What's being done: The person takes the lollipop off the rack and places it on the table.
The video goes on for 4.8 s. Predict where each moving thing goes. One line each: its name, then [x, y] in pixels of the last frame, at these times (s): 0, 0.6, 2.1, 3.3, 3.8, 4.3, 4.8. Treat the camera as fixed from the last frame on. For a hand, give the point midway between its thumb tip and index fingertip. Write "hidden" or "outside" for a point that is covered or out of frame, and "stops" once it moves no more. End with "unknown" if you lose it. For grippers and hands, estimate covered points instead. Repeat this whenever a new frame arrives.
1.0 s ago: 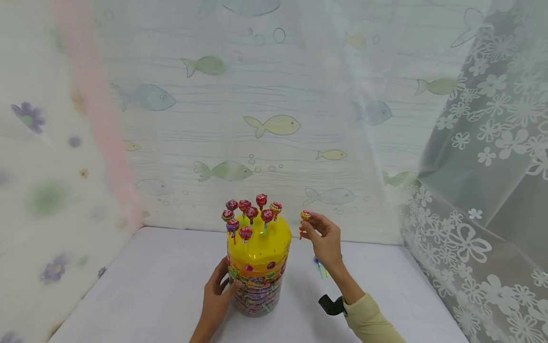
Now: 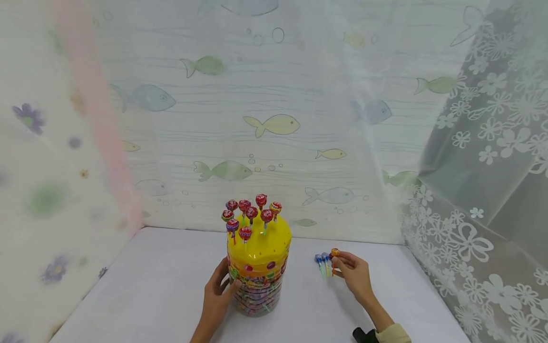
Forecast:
orange lollipop with orange stick: [335, 254] [349, 259] stops
orange lollipop with yellow stick: [276, 209] [276, 209] [276, 209] [276, 209] [277, 210] [276, 208] [285, 203]
right hand: [332, 256] [347, 262] [343, 263] [273, 221] [272, 218] [273, 214] [280, 209]

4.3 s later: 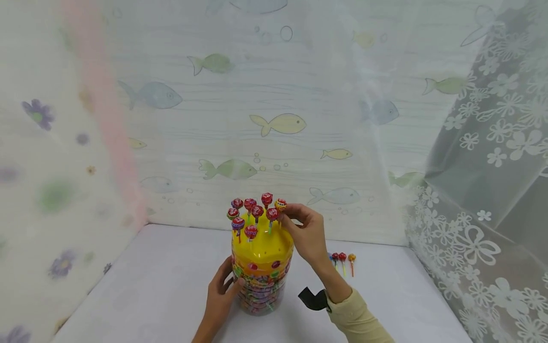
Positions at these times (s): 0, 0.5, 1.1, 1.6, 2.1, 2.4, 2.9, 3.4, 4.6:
orange lollipop with yellow stick: [281, 207] [290, 202] [309, 216] [323, 240] [349, 255] [358, 257] [369, 260] [366, 262] [356, 260]
right hand: [278, 213] [285, 209] [304, 223] [318, 246] [345, 259] [355, 261] [366, 264] [364, 267] [356, 266]

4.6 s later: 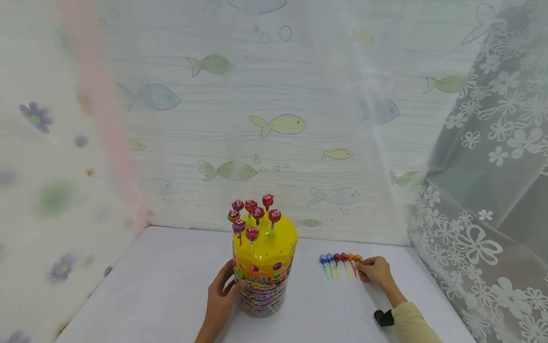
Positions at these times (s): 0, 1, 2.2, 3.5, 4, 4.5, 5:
red lollipop with green stick: [274, 217] [274, 217] [273, 218] [290, 219] [310, 237] [328, 262] [352, 266]
right hand: [357, 266] [313, 257] [271, 222] [285, 221] [303, 240] [322, 265] [348, 268]

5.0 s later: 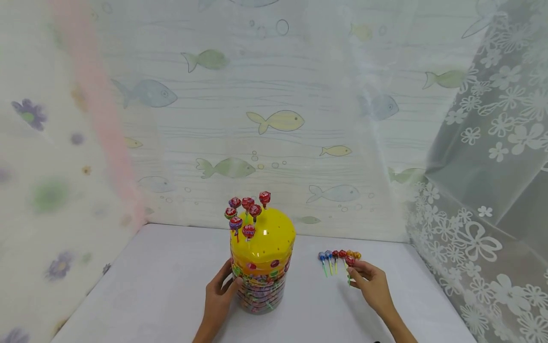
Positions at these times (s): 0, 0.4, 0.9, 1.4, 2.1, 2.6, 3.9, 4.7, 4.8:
red lollipop with green stick: [350, 263] [363, 262] [368, 258] [366, 259] [365, 259] hidden [366, 260] stops
right hand: [347, 265] [360, 265] [366, 262] [365, 264] [361, 261] [322, 241] [259, 200] [261, 199] [264, 198]

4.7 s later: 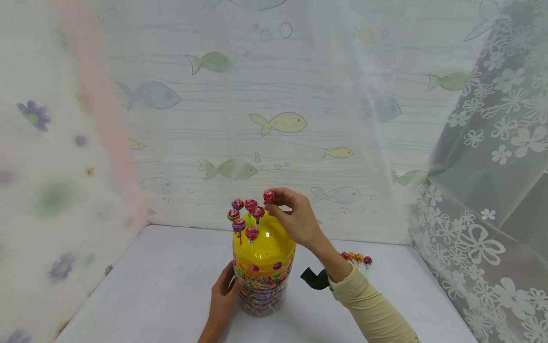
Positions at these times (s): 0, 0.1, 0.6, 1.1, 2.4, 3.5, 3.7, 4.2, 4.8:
red lollipop with yellow stick: [269, 197] [272, 196] [291, 200] [305, 219] [317, 265] [318, 269] stops
right hand: [264, 200] [266, 199] [285, 203] [300, 223] [317, 269] [315, 274] [307, 263] [270, 241] [248, 237]

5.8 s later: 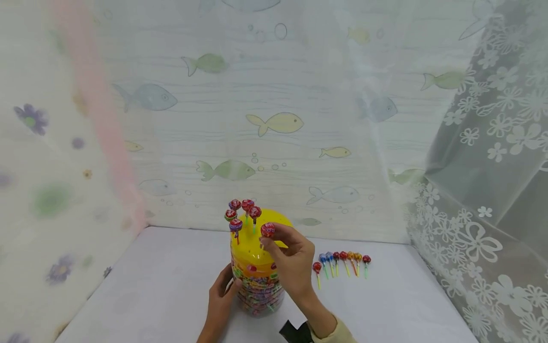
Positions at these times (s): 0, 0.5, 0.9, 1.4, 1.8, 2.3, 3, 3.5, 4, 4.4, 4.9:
pink-red lollipop: [267, 232] [293, 244] [322, 255] [337, 259] [338, 264] [330, 268] [329, 269] hidden hidden hidden hidden
right hand: [263, 232] [289, 245] [318, 256] [336, 262] [336, 265] [328, 270] [329, 272] [313, 265] [275, 240] [259, 215] [248, 212]

